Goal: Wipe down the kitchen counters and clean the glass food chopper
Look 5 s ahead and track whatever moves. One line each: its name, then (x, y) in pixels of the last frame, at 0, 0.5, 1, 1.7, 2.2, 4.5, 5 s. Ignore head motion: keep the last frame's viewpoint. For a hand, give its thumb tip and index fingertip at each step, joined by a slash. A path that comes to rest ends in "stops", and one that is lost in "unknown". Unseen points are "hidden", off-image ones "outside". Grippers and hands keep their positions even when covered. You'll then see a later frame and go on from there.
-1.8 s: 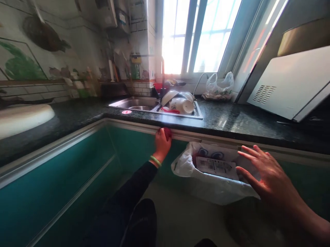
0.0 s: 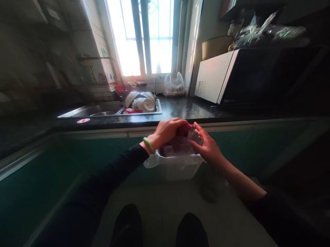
pink-red cleaning cloth: (184, 130) (192, 123) (180, 127) (192, 127) (222, 123) hidden hidden
left hand: (178, 125)/(187, 123) (161, 140)/(165, 134) (159, 139)/(158, 137) stops
right hand: (187, 140)/(193, 122) (187, 129)/(187, 126) (178, 137)/(174, 135) (190, 133)/(189, 131) (223, 126)/(225, 123) unknown

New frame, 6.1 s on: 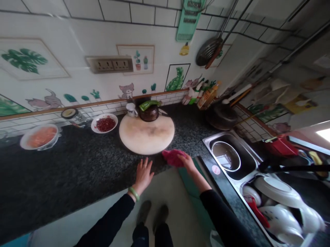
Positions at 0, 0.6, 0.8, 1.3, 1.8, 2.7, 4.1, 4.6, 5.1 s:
pink-red cleaning cloth: (174, 157) (179, 123) (178, 122) (197, 145) (182, 148) (174, 156) (121, 157) hidden hidden
left hand: (151, 172)/(152, 162) (156, 172)/(161, 160) (156, 172)/(161, 160) (156, 170)/(161, 158) (158, 172)/(162, 159) (160, 173)/(163, 161) (86, 199)/(78, 179) stops
right hand: (176, 152)/(175, 151) (179, 128)/(175, 124) (176, 127)/(174, 122) (199, 151)/(194, 143) (186, 148)/(179, 143) (170, 162)/(173, 153) (122, 163)/(119, 157) unknown

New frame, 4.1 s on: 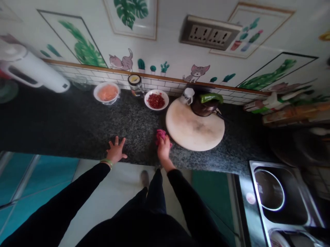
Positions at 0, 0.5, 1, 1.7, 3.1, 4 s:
pink-red cleaning cloth: (161, 137) hidden hidden (163, 147) (136, 143) (145, 151)
left hand: (128, 156)/(125, 138) (128, 156)/(125, 138) (129, 156)/(125, 138) (129, 158)/(126, 139) (126, 160)/(126, 140) (114, 155)/(120, 144)

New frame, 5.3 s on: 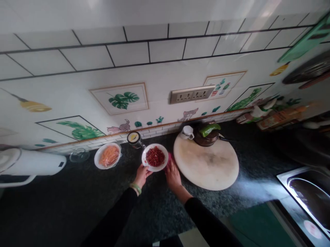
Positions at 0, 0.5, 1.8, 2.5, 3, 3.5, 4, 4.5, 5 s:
pink-red cleaning cloth: (169, 161) (169, 141) (166, 148) (169, 171) (176, 195) (168, 181) (161, 178) (160, 171) (159, 170)
white bowl of red beans: (155, 157) (143, 177) (142, 177) (144, 174) (162, 148) (162, 143) stops
small white cup: (188, 132) (188, 132) (188, 132) (188, 132) (188, 132) (188, 132) (187, 130) (187, 137) (143, 161)
left hand: (150, 166)/(148, 162) (135, 188)/(133, 185) (135, 188)/(133, 184) (138, 184)/(136, 180) (158, 157)/(155, 153) (159, 151)/(157, 150) (193, 141)/(197, 140) (190, 141)/(192, 140) (141, 164)/(139, 164)
right hand: (168, 171)/(166, 161) (164, 140)/(170, 137) (160, 157)/(167, 149) (167, 182)/(168, 171) (173, 215)/(174, 198) (166, 199)/(163, 183) (154, 183)/(154, 172) (155, 182)/(153, 169) (157, 181)/(154, 171)

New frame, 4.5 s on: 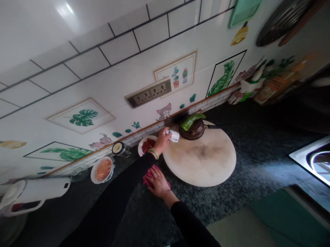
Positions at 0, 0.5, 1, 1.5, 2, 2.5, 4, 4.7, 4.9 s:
pink-red cleaning cloth: (152, 176) (151, 175) (150, 176) (150, 176) (145, 177) (152, 188) (142, 178) (145, 180) (141, 183)
small white cup: (173, 136) (134, 170) (135, 174) (135, 171) (141, 172) (148, 173) (136, 175) (140, 177) (141, 176)
left hand: (171, 140)/(171, 139) (126, 174)/(127, 174) (122, 171)/(125, 174) (123, 162)/(129, 164) (129, 166)/(130, 169) (139, 180)/(135, 168) (132, 184)/(137, 184) (132, 187)/(137, 193) (136, 186)/(141, 189)
right hand: (147, 189)/(145, 176) (150, 187)/(146, 178) (151, 187)/(147, 178) (151, 187)/(148, 178) (141, 186)/(145, 172) (138, 183)/(146, 171) (146, 183)/(150, 182) (144, 177)/(147, 175) (139, 183)/(143, 180)

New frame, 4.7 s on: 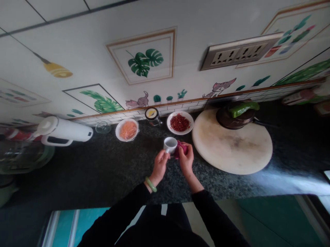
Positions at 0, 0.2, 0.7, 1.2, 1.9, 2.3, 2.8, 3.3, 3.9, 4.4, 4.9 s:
pink-red cleaning cloth: (181, 150) (178, 151) (179, 152) (179, 152) (177, 150) (175, 160) (168, 150) (167, 152) (169, 148) (158, 127) (144, 129)
small white cup: (170, 145) (170, 145) (170, 145) (170, 148) (173, 162) (147, 139) (149, 132) (146, 132) (143, 133) (130, 153) (113, 158)
glass jar with black and yellow lid: (153, 117) (153, 117) (153, 117) (153, 117) (153, 117) (153, 117) (153, 117) (152, 121) (153, 129) (142, 156) (123, 163)
left hand: (169, 152)/(169, 158) (172, 153)/(172, 156) (172, 154)/(171, 159) (172, 156)/(170, 161) (164, 153)/(158, 159) (149, 140)/(151, 141) (159, 132)/(156, 130) (157, 128)/(153, 130) (152, 137)/(149, 138) (137, 158)/(134, 162) (119, 168)/(118, 170)
right hand: (179, 147)/(180, 146) (174, 150)/(177, 149) (176, 149)/(177, 148) (177, 149)/(178, 148) (176, 151)/(176, 151) (171, 152)/(170, 149) (161, 133)/(161, 127) (165, 151)/(164, 145) (164, 157)/(162, 149) (155, 131)/(154, 127) (146, 136)/(143, 132)

